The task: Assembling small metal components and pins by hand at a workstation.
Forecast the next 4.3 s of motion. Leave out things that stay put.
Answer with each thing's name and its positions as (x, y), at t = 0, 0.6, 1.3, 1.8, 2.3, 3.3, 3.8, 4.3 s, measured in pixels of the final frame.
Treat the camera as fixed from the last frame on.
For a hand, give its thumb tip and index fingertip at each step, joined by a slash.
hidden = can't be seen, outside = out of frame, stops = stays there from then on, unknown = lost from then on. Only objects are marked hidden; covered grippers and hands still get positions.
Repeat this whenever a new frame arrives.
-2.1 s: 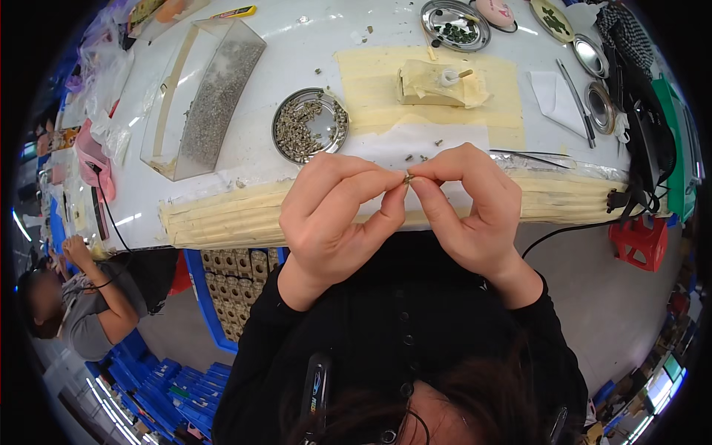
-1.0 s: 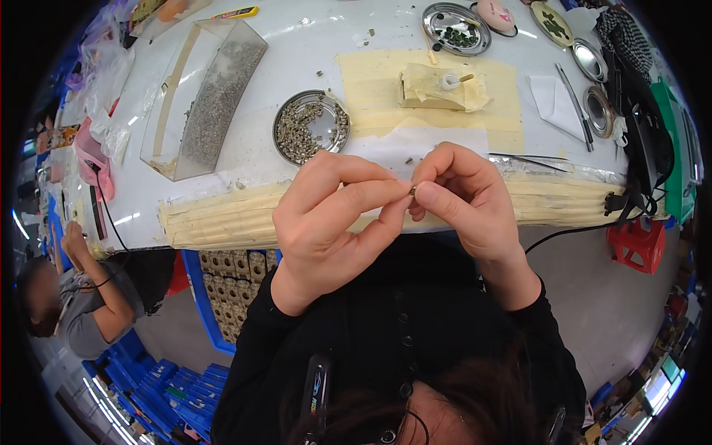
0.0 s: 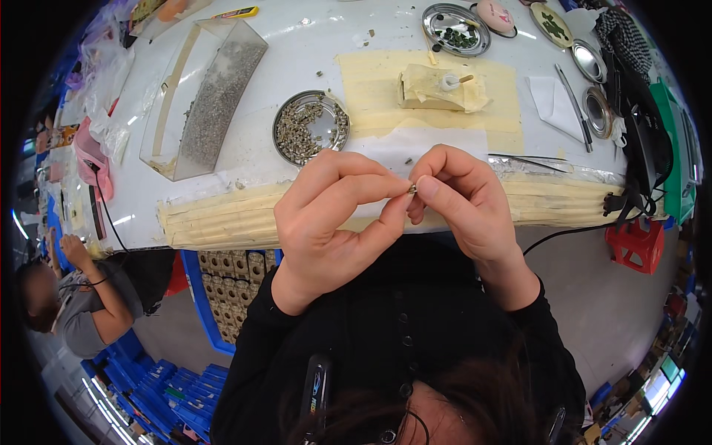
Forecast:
small metal component: (413, 189) (408, 167) (422, 169) (427, 173) (429, 172) (409, 167) (410, 169) (416, 171)
needle applicator with tan handle: (462, 79) (462, 79) (486, 150) (483, 164) (481, 165) (458, 84) stops
left hand: (390, 196)/(394, 183) (388, 174)/(390, 166) (397, 176)/(403, 164) (402, 180)/(410, 166) (403, 179)/(411, 165) (392, 176)/(393, 165) (386, 177)/(395, 165) (392, 175)/(402, 163)
right hand: (425, 183)/(414, 189) (473, 131)/(475, 121) (492, 148)/(491, 133) (500, 168)/(483, 144) (501, 167)/(485, 149) (473, 86)/(478, 80) (421, 170)/(426, 165) (423, 173)/(418, 171)

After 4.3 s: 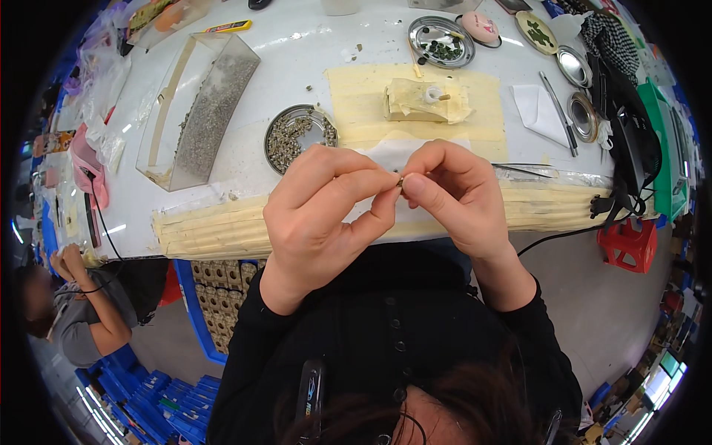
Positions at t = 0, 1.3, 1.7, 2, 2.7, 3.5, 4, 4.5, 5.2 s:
left hand: (378, 186)/(387, 174) (385, 187)/(391, 174) (382, 184)/(389, 175) (387, 185)/(391, 177) (382, 183)/(389, 174) (385, 188)/(393, 180) (381, 192)/(388, 184) (387, 192)/(390, 182) (394, 195)/(397, 181)
right hand: (408, 183)/(403, 181) (418, 169)/(403, 180) (408, 182)/(410, 172) (415, 175)/(403, 172) (404, 181)/(408, 172) (412, 178)/(405, 181) (402, 189)/(406, 180) (415, 179)/(404, 183) (415, 185)/(407, 190)

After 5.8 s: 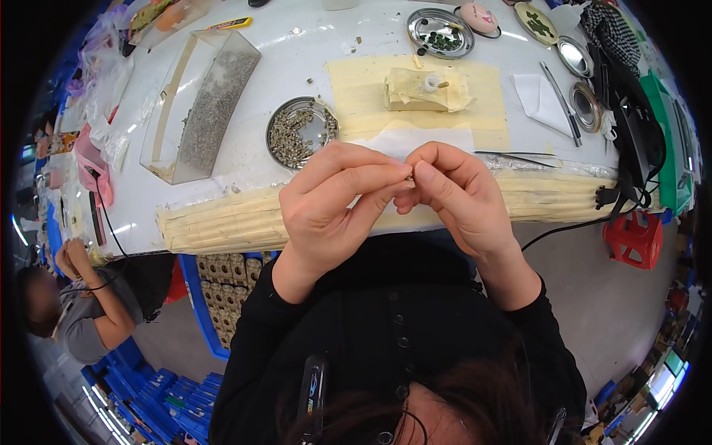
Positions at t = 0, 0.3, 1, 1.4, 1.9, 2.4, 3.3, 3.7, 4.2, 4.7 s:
small metal component: (409, 177) (406, 167) (412, 175) (411, 176) (413, 173) (410, 172) (410, 188) (405, 172) (407, 178) (415, 197)
left hand: (398, 181)/(402, 166) (385, 181)/(394, 167) (401, 182)/(403, 166) (395, 181)/(401, 171) (398, 179)/(400, 169) (395, 176)/(398, 170) (396, 195)/(397, 183) (387, 181)/(391, 170) (393, 184)/(396, 173) (399, 198)/(404, 186)
right hand: (416, 171)/(405, 175) (410, 178)/(411, 174) (423, 168)/(412, 178) (423, 174)/(414, 173) (422, 172)/(413, 172) (414, 176)/(412, 173) (419, 176)/(401, 188) (412, 172)/(418, 167) (413, 177)/(407, 175) (418, 190)/(407, 199)

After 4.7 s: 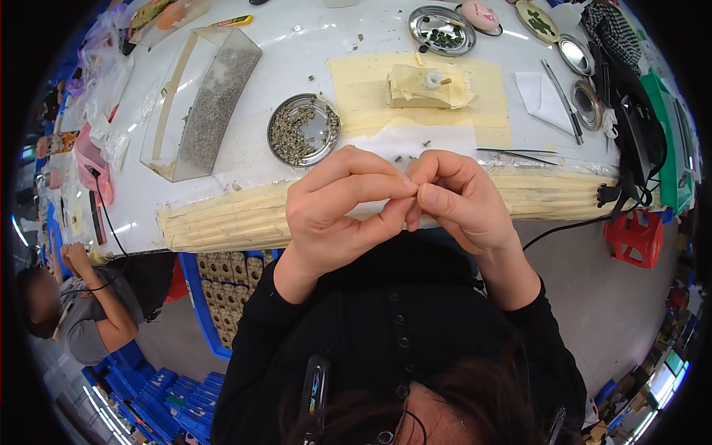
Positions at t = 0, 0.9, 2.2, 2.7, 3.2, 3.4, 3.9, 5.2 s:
small metal component: (417, 194) (407, 176) (409, 185) stops
left hand: (401, 195)/(406, 182) (392, 179)/(393, 170) (397, 188)/(402, 175) stops
right hand: (421, 187)/(409, 196) (417, 175)/(407, 173) (419, 178)/(409, 182) (418, 179)/(415, 181) (419, 181)/(412, 184) (419, 180)/(412, 182) (421, 178)/(412, 179) (416, 175)/(408, 175)

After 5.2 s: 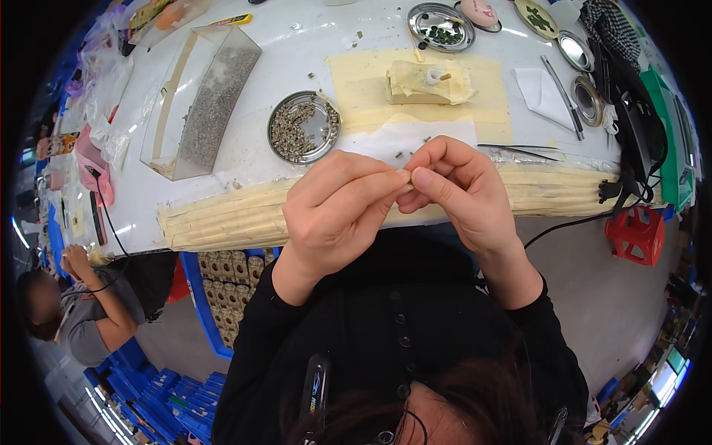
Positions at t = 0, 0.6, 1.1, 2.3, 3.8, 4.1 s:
right hand: (417, 171)/(409, 170) (415, 174)/(410, 169) (420, 178)/(407, 186) (417, 178)/(410, 175) (418, 185)/(413, 179) (419, 184)/(408, 184)

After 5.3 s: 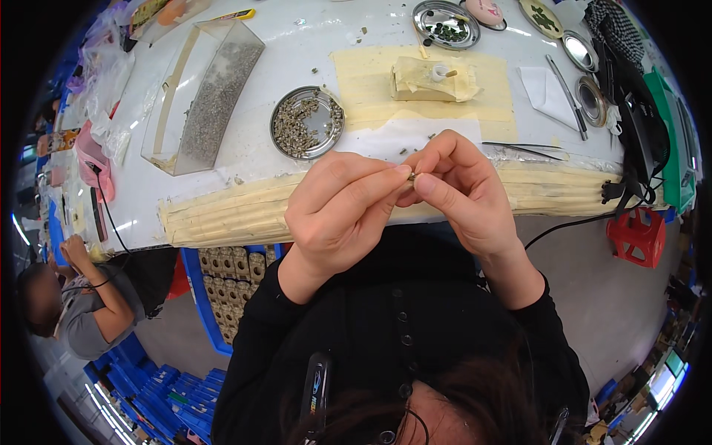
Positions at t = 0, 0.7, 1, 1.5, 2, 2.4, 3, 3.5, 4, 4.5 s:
small metal component: (412, 176) (410, 180) (412, 179) (400, 166) (402, 166) (399, 170) (401, 171) (406, 170) stops
left hand: (395, 180)/(400, 170) (397, 184)/(403, 168) (400, 184)/(403, 167) (396, 176)/(390, 162) (396, 174)/(391, 158) (391, 180)/(388, 160) (391, 177)/(390, 158) (398, 173)/(395, 159) stops
right hand: (422, 179)/(416, 174) (420, 176)/(409, 176) (422, 174)/(410, 177) (421, 182)/(405, 163) (419, 185)/(405, 164) (418, 187)/(411, 165) (417, 184)/(410, 162) (416, 188)/(413, 167) stops

